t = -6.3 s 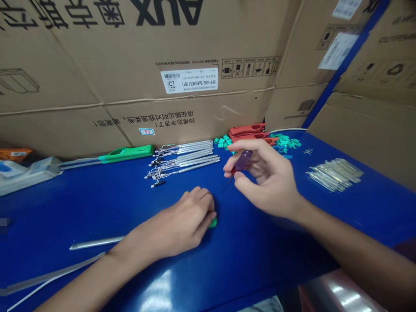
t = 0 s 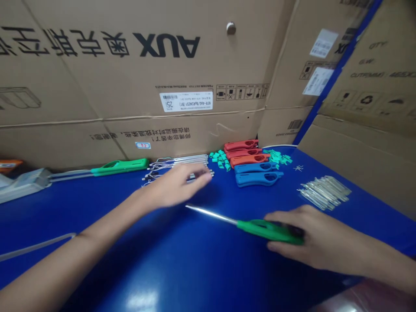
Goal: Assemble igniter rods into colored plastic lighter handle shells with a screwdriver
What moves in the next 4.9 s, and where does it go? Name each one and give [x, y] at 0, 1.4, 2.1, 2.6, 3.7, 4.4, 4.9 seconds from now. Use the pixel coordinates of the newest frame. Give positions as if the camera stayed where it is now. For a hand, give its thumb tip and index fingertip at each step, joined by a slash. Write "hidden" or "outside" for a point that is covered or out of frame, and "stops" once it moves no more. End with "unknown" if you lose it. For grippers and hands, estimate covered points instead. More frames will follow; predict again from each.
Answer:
purple-handled screwdriver: [296, 231] [222, 231] [231, 219] [236, 220] [227, 215] [234, 204] [339, 216]
green handle shell half: [270, 233] [200, 238] [194, 234] [211, 257] stops
green handle shell half: [270, 228] [203, 231] [197, 223] [198, 220] [194, 235] [185, 234] [190, 231]
metal igniter rod with wires: [216, 215] [114, 240] [102, 233] [126, 226] [115, 239] [104, 240] [105, 239]
small clear gas tube: hidden hidden hidden [218, 231] [198, 224] [209, 211] [314, 208]
left hand: [211, 179]/[210, 182] [182, 243]/[181, 238] [170, 225]/[170, 224] [159, 218]/[156, 227] [184, 234]/[192, 231] [177, 224]/[183, 225] [179, 231]/[184, 233]
right hand: [262, 243]/[256, 228] [201, 250]/[200, 223] [210, 240]/[212, 225] [223, 246]/[220, 231] [205, 223]/[202, 224] [215, 210]/[216, 213] [316, 209]/[317, 207]

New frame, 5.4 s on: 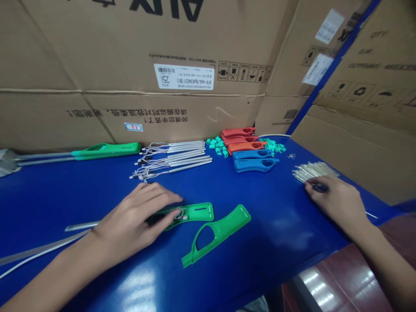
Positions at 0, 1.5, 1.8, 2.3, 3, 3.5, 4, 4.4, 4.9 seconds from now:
purple-handled screwdriver: [320, 187] [214, 202] [212, 206] [207, 213] [205, 218] [210, 213] [210, 210] [214, 202] [291, 136]
metal igniter rod with wires: [90, 225] [148, 201] [149, 201] [173, 209] [164, 206] [167, 213] [167, 217] [164, 209] [143, 198]
small teal plastic trigger: hidden [186, 205] [187, 212] [183, 212] [181, 210] [184, 212] [189, 213] [246, 169] [282, 142]
left hand: [175, 213]/[182, 203] [163, 202]/[161, 201] [164, 205]/[173, 195] [176, 211]/[175, 215] [170, 208]/[172, 212] [178, 216]/[180, 219] [184, 224]/[187, 215] [179, 212]/[176, 208] [162, 192]/[163, 186]
right hand: [307, 183]/[307, 185] [194, 220]/[201, 201] [195, 218]/[196, 204] [190, 219]/[190, 209] [198, 212]/[180, 207] [191, 218]/[190, 213] [196, 221]/[192, 216] [199, 210]/[197, 206] [282, 141]/[285, 143]

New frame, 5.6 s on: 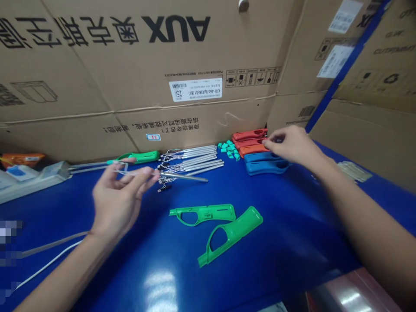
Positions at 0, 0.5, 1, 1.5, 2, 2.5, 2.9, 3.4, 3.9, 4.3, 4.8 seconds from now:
purple-handled screwdriver: [278, 139] [231, 183] [237, 198] [245, 218] [235, 209] [233, 201] [232, 202] [230, 203] [228, 200] [234, 201] [242, 191]
green handle shell half: [233, 233] [233, 233] [233, 233] [225, 236] [203, 214] [197, 207] [198, 208] [198, 210] [198, 208] [196, 198] [198, 189]
green handle shell half: [204, 213] [204, 213] [202, 217] [198, 215] [201, 219] [196, 212] [197, 213] [197, 213] [197, 211] [195, 202] [197, 193]
metal igniter rod with wires: [166, 174] [195, 192] [189, 177] [194, 175] stops
left hand: [157, 172]/[139, 162] [177, 195]/[177, 190] [189, 221]/[194, 203] [191, 219]/[196, 211] [190, 224]/[199, 209] [182, 212]/[185, 214] [183, 213]/[187, 214] [182, 215]/[186, 216] [185, 211]/[187, 208] [183, 206]/[188, 201] [171, 197]/[178, 192]
right hand: [265, 142]/[267, 147] [222, 181]/[217, 180] [209, 173]/[208, 173] [239, 239]/[232, 227] [217, 210]/[209, 213] [216, 209]/[208, 196] [216, 210]/[208, 198] [216, 213]/[207, 198] [215, 214]/[211, 198] [215, 200]/[215, 197] [223, 191]/[225, 188]

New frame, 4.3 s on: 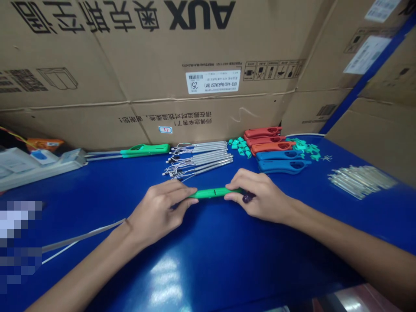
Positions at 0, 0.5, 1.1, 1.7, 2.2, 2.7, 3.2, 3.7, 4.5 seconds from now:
purple-handled screwdriver: [248, 198] [257, 188] [247, 212] [260, 206] [340, 202] [347, 208] [320, 190] [319, 187] [309, 173]
green handle shell half: [209, 192] [211, 182] [205, 221] [230, 247] [278, 187] [289, 202] [290, 177] [288, 176] [283, 176]
green handle shell half: [209, 195] [211, 186] [203, 224] [233, 247] [278, 191] [290, 206] [290, 181] [288, 180] [283, 180]
left hand: [196, 198]/[201, 193] [185, 188]/[191, 183] [190, 178]/[187, 187] [225, 230]/[218, 224] [223, 228]/[221, 231] [221, 226]/[221, 230] [219, 226]/[219, 230] [218, 226]/[218, 231] [217, 225]/[214, 231]
right hand: [228, 195]/[227, 192] [237, 186]/[239, 184] [223, 222]/[222, 212] [233, 217]/[233, 196] [312, 199]/[309, 195] [318, 199]/[306, 194] [302, 183]/[301, 181] [298, 181]/[297, 177] [296, 169]/[294, 165]

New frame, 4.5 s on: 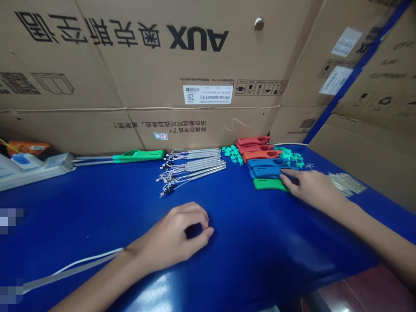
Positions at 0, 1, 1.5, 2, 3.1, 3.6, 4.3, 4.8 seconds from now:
purple-handled screwdriver: [294, 180] [269, 181] [255, 153] [242, 176] [238, 186] [238, 192] stops
green handle shell half: [272, 183] [259, 181] stops
green handle shell half: [272, 186] [259, 183] stops
green long-neck lighter: [136, 156] [135, 155] [200, 221] [211, 223] [212, 223] [226, 217] stops
left hand: [210, 230]/[207, 236] [131, 154]/[133, 156] [188, 230]/[189, 236] [224, 231]/[223, 219] [223, 230]/[221, 222] [235, 224]/[234, 217] [236, 225]/[234, 221] [236, 225]/[232, 222]
right hand: [283, 176]/[281, 173] [250, 179]/[251, 183] [248, 149]/[244, 159] [230, 177]/[231, 184] [240, 191]/[230, 180] [242, 196]/[231, 184] [243, 196]/[230, 178] [240, 199]/[229, 183]

